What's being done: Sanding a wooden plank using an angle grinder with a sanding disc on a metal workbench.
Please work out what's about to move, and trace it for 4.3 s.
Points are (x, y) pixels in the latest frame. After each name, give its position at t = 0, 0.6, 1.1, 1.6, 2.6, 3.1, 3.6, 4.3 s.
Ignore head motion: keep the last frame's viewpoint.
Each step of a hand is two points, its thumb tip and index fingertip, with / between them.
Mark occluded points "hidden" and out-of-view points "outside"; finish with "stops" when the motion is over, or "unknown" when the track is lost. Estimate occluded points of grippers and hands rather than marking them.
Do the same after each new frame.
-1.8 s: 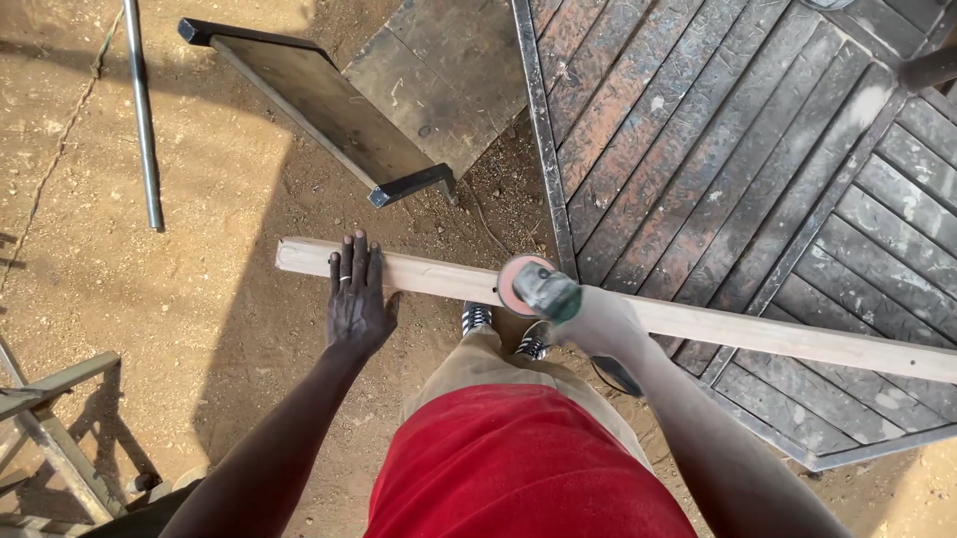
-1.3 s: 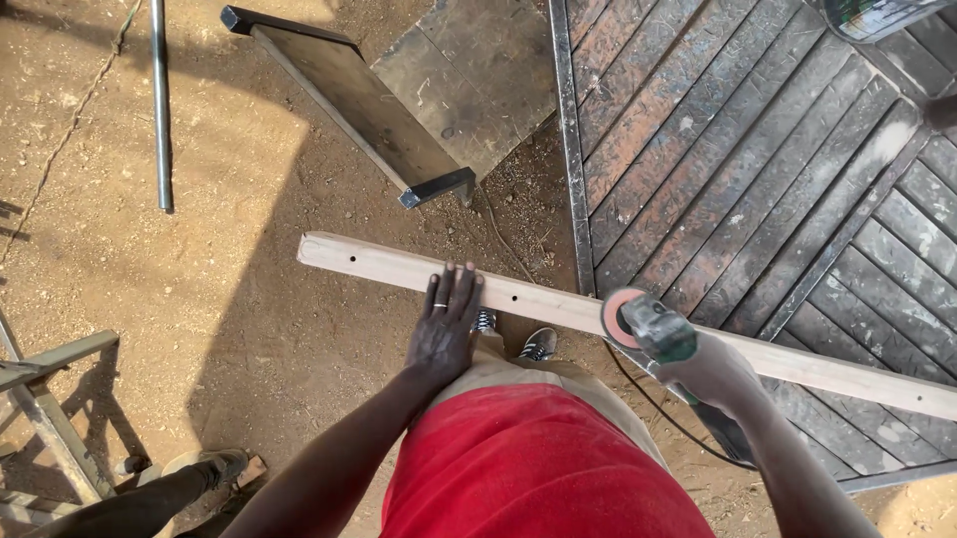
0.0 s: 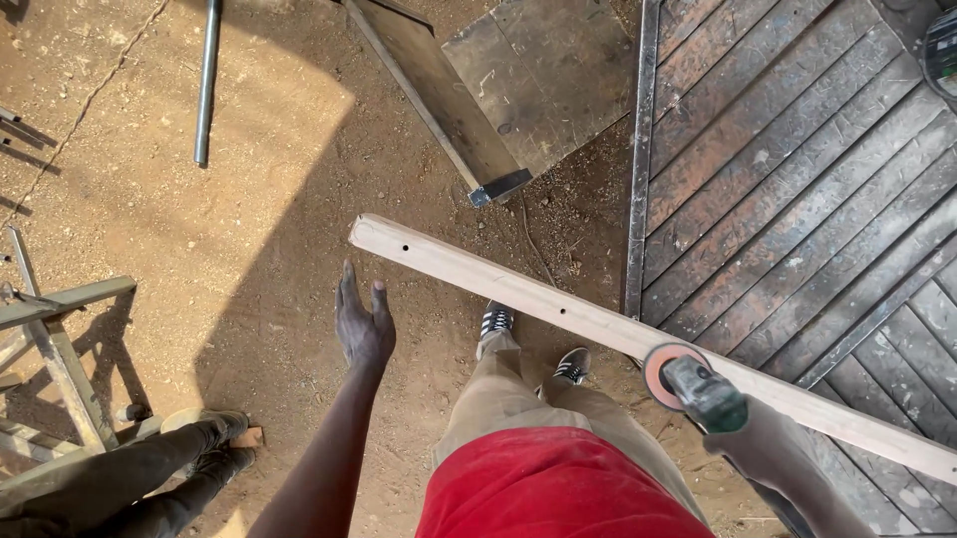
long pale wooden plank: (748, 386) (754, 381) (753, 388) (738, 373) (767, 391) (733, 377) (754, 379) (756, 384)
green angle grinder with sanding disc: (721, 409) (563, 334) (873, 486) (751, 434) (918, 512) (808, 454) outside outside
left hand: (375, 281)/(347, 263) (411, 241)/(371, 213) (498, 276)/(456, 240) (627, 323)/(590, 272) (637, 337)/(603, 283) (704, 364)/(697, 308) (744, 405)/(778, 342) (702, 387)/(728, 348)
right hand: (701, 452)/(718, 426) (576, 362)/(584, 337) (835, 504)/(858, 501) (747, 463)/(756, 444) (877, 515)/(888, 520) (795, 484)/(808, 462) outside/(943, 534) outside

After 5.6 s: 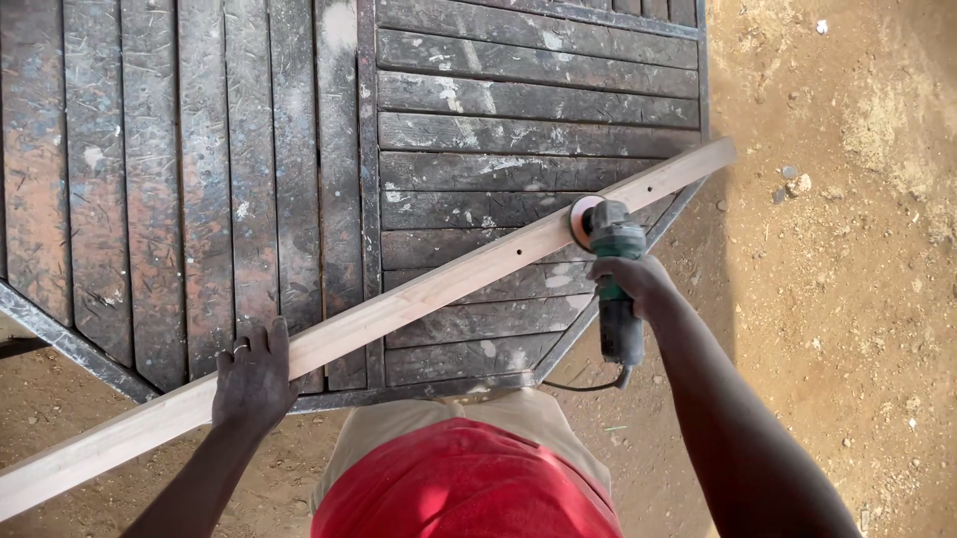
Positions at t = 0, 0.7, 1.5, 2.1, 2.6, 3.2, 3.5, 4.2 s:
long pale wooden plank: (329, 341) (456, 284) stops
green angle grinder with sanding disc: (618, 260) (687, 255) (744, 213) (661, 219) (725, 197) (747, 195) (640, 256) (646, 254)
left hand: (299, 383)/(276, 325) (475, 300)/(441, 247) (521, 268)/(505, 242) (523, 270)/(503, 242) stops
right hand: (590, 277)/(602, 274) (665, 274)/(672, 269) (723, 231)/(737, 225) (662, 247)/(668, 224) (714, 224)/(727, 208) (722, 208)/(730, 208) (641, 287)/(638, 271) (640, 284)/(640, 269)

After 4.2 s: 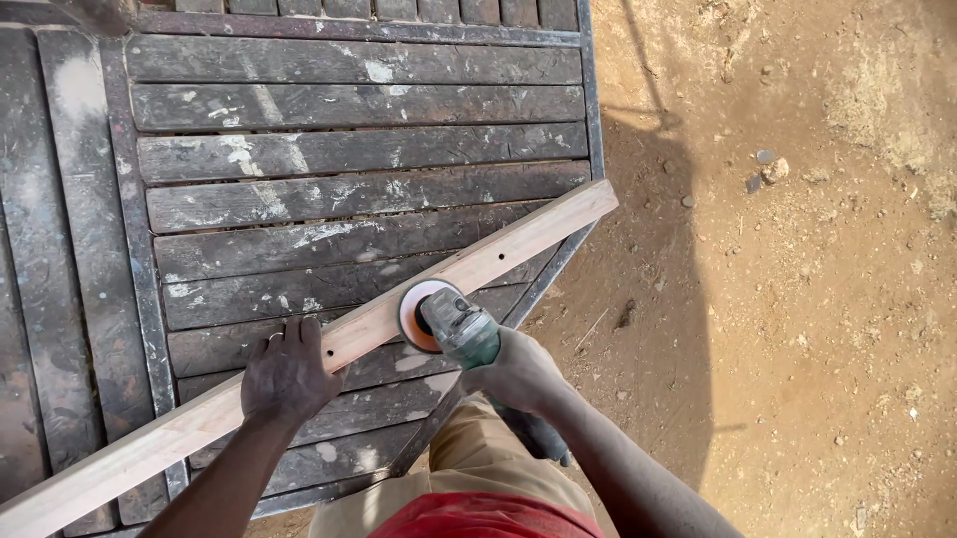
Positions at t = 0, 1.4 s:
green angle grinder with sanding disc: (477, 344) (643, 262)
right hand: (457, 392)/(477, 358) (609, 269)/(621, 269)

